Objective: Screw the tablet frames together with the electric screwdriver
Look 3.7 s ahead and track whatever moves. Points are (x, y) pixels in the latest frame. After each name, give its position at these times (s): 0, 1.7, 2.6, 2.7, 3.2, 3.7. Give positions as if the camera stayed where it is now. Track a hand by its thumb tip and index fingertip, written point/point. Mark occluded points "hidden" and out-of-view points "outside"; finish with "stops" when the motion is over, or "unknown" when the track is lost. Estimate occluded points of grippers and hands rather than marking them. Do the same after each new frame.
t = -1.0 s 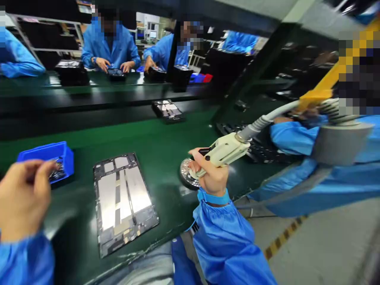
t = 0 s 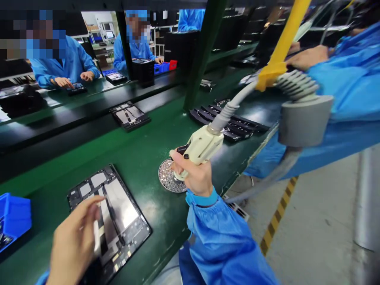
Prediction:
cream electric screwdriver: (199, 150) (160, 153) (162, 155) (164, 157) (86, 258) (101, 249)
black tablet frame with silver panel: (110, 222) (110, 222) (110, 222) (110, 222) (106, 226) (104, 229)
left hand: (110, 201)/(116, 195) (49, 232)/(52, 233) (57, 235)/(60, 237) (59, 236)/(61, 240) (72, 230)/(81, 220) (71, 228)/(76, 217)
right hand: (169, 153)/(177, 163) (137, 158)/(149, 165) (137, 163)/(150, 165) (134, 168)/(146, 169) outside/(82, 267) (73, 281)/(94, 266)

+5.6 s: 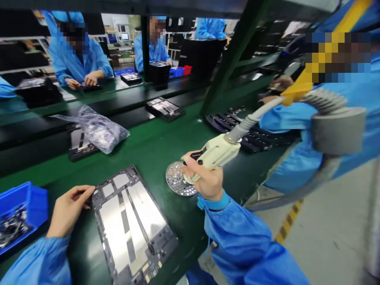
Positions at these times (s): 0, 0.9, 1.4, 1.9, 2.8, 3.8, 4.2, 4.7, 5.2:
cream electric screwdriver: hidden (203, 155) (203, 155) (184, 153) (86, 160) (152, 122) (159, 139) stops
black tablet frame with silver panel: (132, 226) (132, 226) (132, 226) (132, 226) (132, 236) (147, 233) (145, 220) (82, 139) (82, 139)
clear plastic bag of parts: (100, 129) (100, 129) (100, 129) (100, 129) (100, 129) (100, 129) (100, 129) (100, 129) outside
left hand: (99, 187)/(94, 188) (97, 188)/(95, 190) (98, 190)/(96, 189) (103, 189)/(105, 189) (111, 187)/(113, 188) (105, 193)/(105, 197) (118, 214)/(109, 231) (54, 137)/(51, 139) (18, 145)/(11, 148)

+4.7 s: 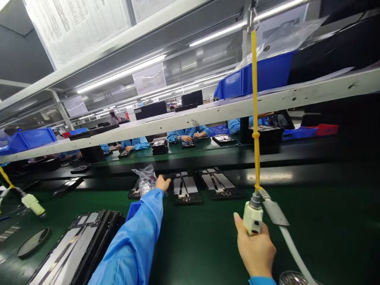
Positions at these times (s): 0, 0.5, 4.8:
cream electric screwdriver: (253, 218) (250, 218) (324, 276)
clear plastic bag of parts: (146, 180) (151, 175) (305, 233)
left hand: (164, 176)/(162, 176) (151, 174)/(148, 175) unknown
right hand: (235, 214)/(243, 219) (234, 212)/(240, 218) (270, 250)/(290, 284)

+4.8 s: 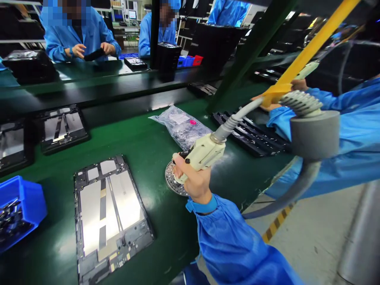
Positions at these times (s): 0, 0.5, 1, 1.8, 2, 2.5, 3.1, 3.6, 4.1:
cream electric screwdriver: (203, 154) (205, 157) outside (113, 255) (122, 282) (232, 161) (207, 159) (205, 160) hidden
black tablet frame with silver panel: (110, 215) (110, 215) (110, 215) (107, 215) (112, 217) (123, 229) stops
right hand: (174, 155)/(182, 172) (175, 159)/(184, 165) outside outside/(92, 267) outside (193, 160)/(195, 176) (181, 156)/(187, 176) (177, 160)/(186, 174) unknown

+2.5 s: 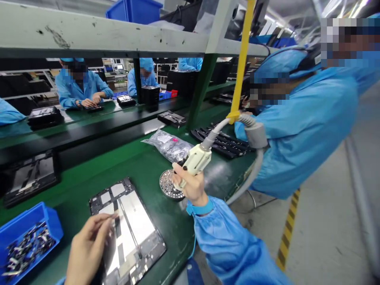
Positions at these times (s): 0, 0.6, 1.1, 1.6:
cream electric screwdriver: (195, 162) (184, 165) (184, 166) hidden
left hand: (111, 219)/(110, 217) (100, 197)/(97, 199) (89, 202)/(87, 202) (98, 205)/(100, 206)
right hand: (171, 166)/(177, 178) (166, 166)/(174, 181) (165, 170)/(174, 180) unknown

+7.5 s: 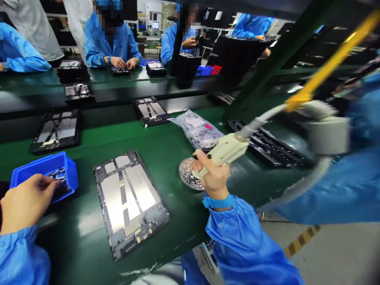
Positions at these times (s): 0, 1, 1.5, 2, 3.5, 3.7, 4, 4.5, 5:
cream electric screwdriver: (223, 153) (145, 226) (230, 218) (236, 161) hidden hidden (235, 155) (171, 149) (174, 157)
right hand: (198, 151)/(203, 164) (114, 246)/(126, 237) (179, 213)/(165, 203) (207, 157)/(208, 171) unknown

